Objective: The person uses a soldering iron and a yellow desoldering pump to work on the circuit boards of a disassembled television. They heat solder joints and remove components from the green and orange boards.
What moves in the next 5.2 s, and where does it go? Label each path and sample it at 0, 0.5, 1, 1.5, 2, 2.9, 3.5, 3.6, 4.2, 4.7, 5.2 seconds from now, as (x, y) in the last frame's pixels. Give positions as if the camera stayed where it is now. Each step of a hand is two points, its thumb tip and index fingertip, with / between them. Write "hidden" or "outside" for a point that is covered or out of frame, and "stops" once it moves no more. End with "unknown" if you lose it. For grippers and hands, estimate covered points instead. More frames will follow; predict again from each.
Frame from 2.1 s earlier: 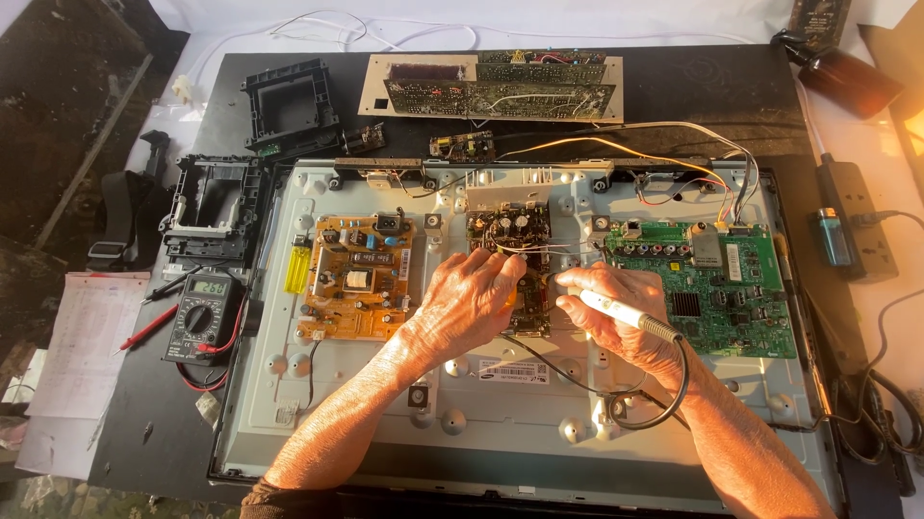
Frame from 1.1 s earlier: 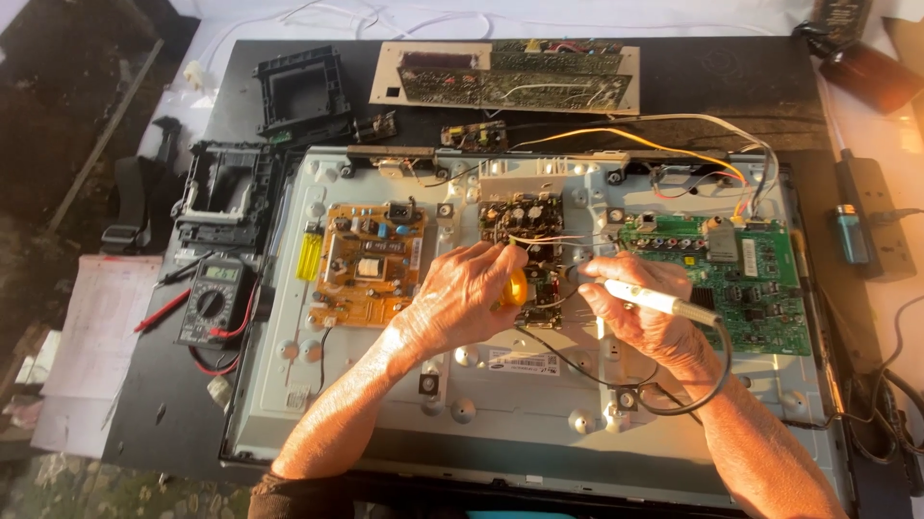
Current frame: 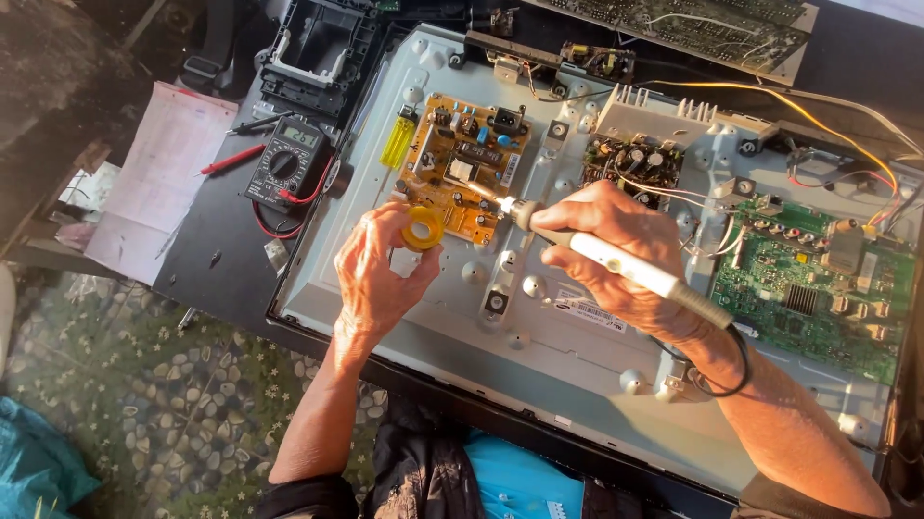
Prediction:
white soldering iron: (583, 244) (570, 204) (585, 178) (602, 173) (613, 173) (602, 181) (608, 175) (608, 175) (614, 177) (653, 199) (631, 228)
yellow solder spool: (420, 229) (427, 234) (448, 198) (480, 181) (503, 185) (496, 171) (493, 163) (492, 164) (498, 177) (513, 177) (530, 205)
left hand: (432, 246)/(414, 222) (440, 243)/(419, 221) (459, 215)/(443, 185) (495, 204)/(480, 160) (501, 203)/(511, 160) (507, 195)/(499, 147) (508, 181)/(486, 147) (506, 180)/(489, 146) (502, 209)/(502, 155) (512, 207)/(493, 159) (512, 214)/(532, 188)
right hand: (545, 257)/(544, 215) (530, 211)/(534, 188) (544, 181)/(543, 162) (561, 175)/(565, 155) (577, 168)/(581, 155) (567, 179)/(567, 167) (564, 172)/(568, 157) (565, 172)/(568, 158) (569, 173)/(569, 164) (606, 165)/(589, 183) (562, 196)/(562, 193)

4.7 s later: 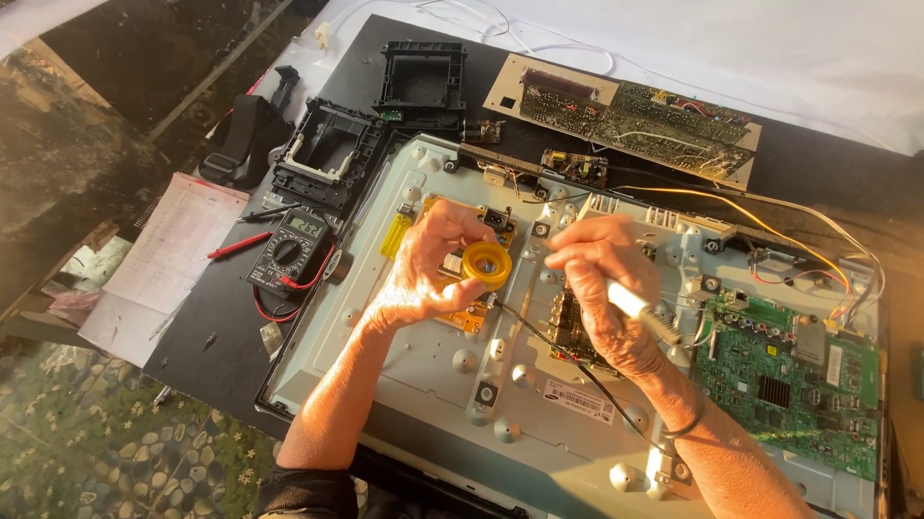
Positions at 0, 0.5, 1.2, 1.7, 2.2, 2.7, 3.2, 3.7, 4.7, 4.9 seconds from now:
white soldering iron: (612, 288) (594, 314) (572, 321) (577, 312) (583, 304) (589, 305) (575, 301) (566, 312) (584, 270) (578, 258)
yellow solder spool: (485, 264) (502, 289) (497, 287) (499, 281) (485, 288) (482, 296) (483, 294) (502, 297) (457, 233) (459, 228)
left hand: (485, 292)/(467, 247) (485, 298)/(503, 272) (475, 283)/(494, 276) (487, 285)/(501, 286) (464, 280)/(483, 297) (462, 293)/(472, 309) (465, 292)/(477, 298) (484, 300)/(496, 288) (470, 240)/(440, 213) (477, 238)/(451, 210)
right hand: (568, 258)/(555, 270) (530, 283)/(531, 280) (512, 295)/(520, 301) (518, 286)/(528, 293) (523, 284)/(532, 290) (523, 288)/(529, 296) (512, 314)/(516, 266) (499, 310)/(509, 294) (529, 273)/(539, 252) (534, 261)/(538, 241)

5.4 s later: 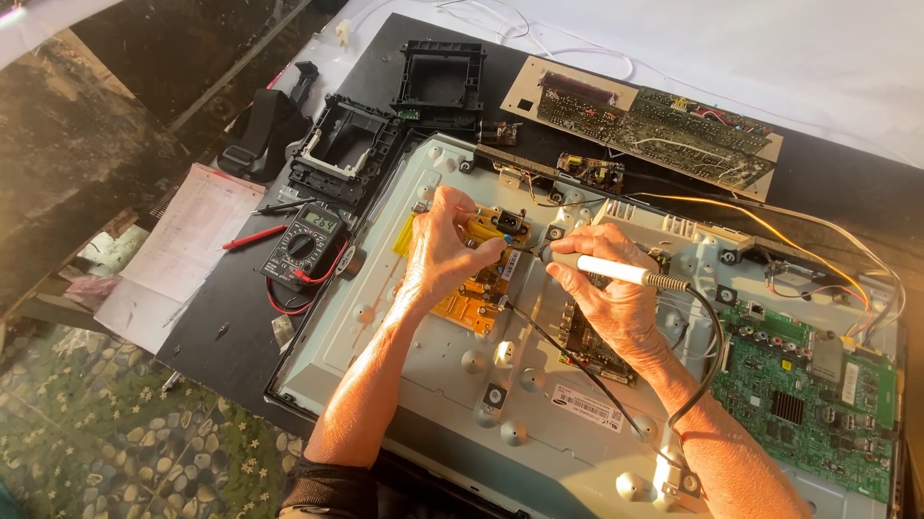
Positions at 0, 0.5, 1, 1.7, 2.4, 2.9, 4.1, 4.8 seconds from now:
white soldering iron: (592, 264) (594, 262) (587, 264) (596, 280) stops
right hand: (548, 259)/(554, 244) (550, 258)/(559, 245) (545, 260)/(550, 246) (547, 261)/(555, 260) (548, 260)/(551, 260) (552, 259)/(557, 262) stops

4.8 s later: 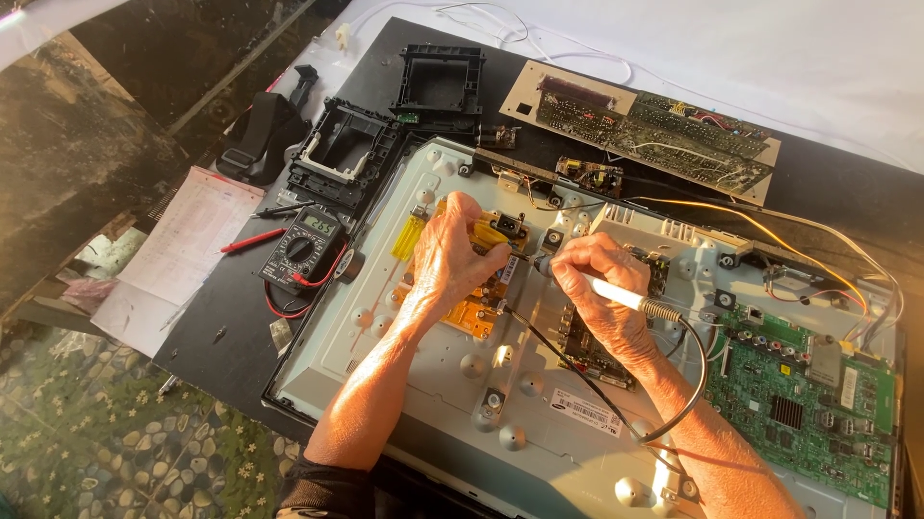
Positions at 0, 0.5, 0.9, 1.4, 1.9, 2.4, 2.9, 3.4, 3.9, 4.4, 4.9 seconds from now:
white soldering iron: (596, 285) (595, 283) (596, 284) (595, 286) (592, 289) (588, 288) (588, 287) (686, 283) outside outside outside
yellow solder spool: (488, 238) (494, 234) (478, 232) (476, 233) (482, 234) (478, 230) (467, 221) (437, 219) (422, 224) (421, 246) (465, 256)
left hand: (501, 251)/(474, 217) (507, 248)/(485, 218) (491, 246)/(467, 214) (486, 252)/(462, 215) (496, 251)/(470, 214) (490, 239)/(467, 210) (483, 237)/(452, 208) (454, 229)/(419, 206) (433, 233)/(400, 227) (435, 249)/(404, 249) (476, 260)/(450, 249)
right hand: (552, 263)/(557, 267) (551, 260)/(560, 266) (553, 261)/(558, 267) (550, 263)/(557, 267) (543, 269)/(550, 267) (541, 270)/(544, 266) (544, 267)/(546, 264) (632, 264)/(610, 275) outside outside outside

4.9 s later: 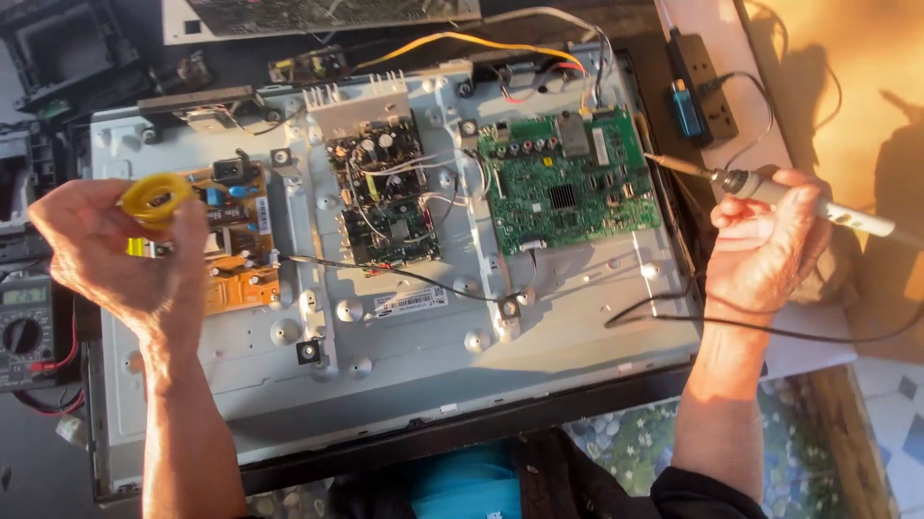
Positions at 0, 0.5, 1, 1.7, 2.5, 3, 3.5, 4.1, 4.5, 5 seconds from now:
white soldering iron: (791, 198) (747, 226) (705, 259) (694, 281) (655, 299) (652, 305) (663, 305) (652, 303) stops
yellow solder spool: (156, 198) (559, 228) (565, 194) (567, 216) (535, 237) (536, 238) (542, 251) (545, 248) stops
left hand: (182, 198)/(118, 196) (568, 261)/(557, 211) (579, 207)/(558, 175) (581, 240)/(566, 192) (546, 258)/(522, 220) (542, 264)/(526, 213) (539, 272)/(548, 229) (533, 271)/(556, 227) (536, 262)/(547, 218) (539, 262)/(552, 221)
right hand: (811, 190)/(778, 183) (703, 206)/(731, 198) (658, 231)/(682, 223) (650, 260)/(666, 254) (610, 283)/(623, 274) (608, 289)/(621, 280) (618, 288)/(631, 279) (606, 287)/(620, 278) stops

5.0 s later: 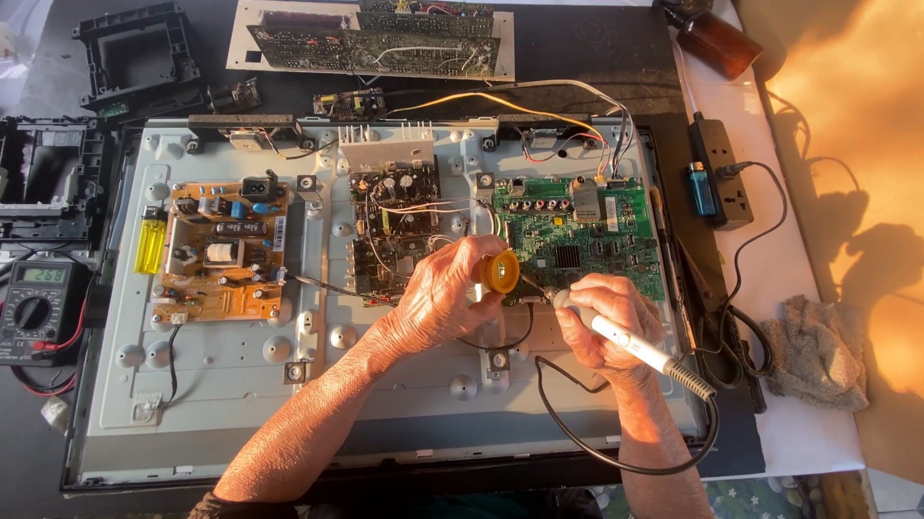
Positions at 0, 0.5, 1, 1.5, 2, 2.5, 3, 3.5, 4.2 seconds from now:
white soldering iron: (603, 326) (605, 327) (600, 328) (597, 321) (608, 326) (601, 321) (603, 322) (611, 320) (646, 322)
yellow solder spool: (500, 271) (502, 275) (503, 276) (504, 277) (503, 276) (503, 277) (503, 279) (503, 279) (530, 274)
left hand: (496, 291)/(500, 251) (500, 286)/(504, 255) (500, 289)/(506, 258) (499, 289)/(506, 256) (498, 287)/(507, 257) (499, 288)/(510, 260) (497, 290)/(509, 262) (500, 289)/(509, 261) (541, 287)/(537, 254)
right hand: (560, 309)/(576, 301) (558, 308)/(574, 300) (556, 308)/(569, 302) (552, 305)/(569, 294) (563, 306)/(580, 300) (555, 304)/(570, 297) (557, 304)/(572, 297) (565, 301)/(578, 294) (615, 291)/(616, 286)

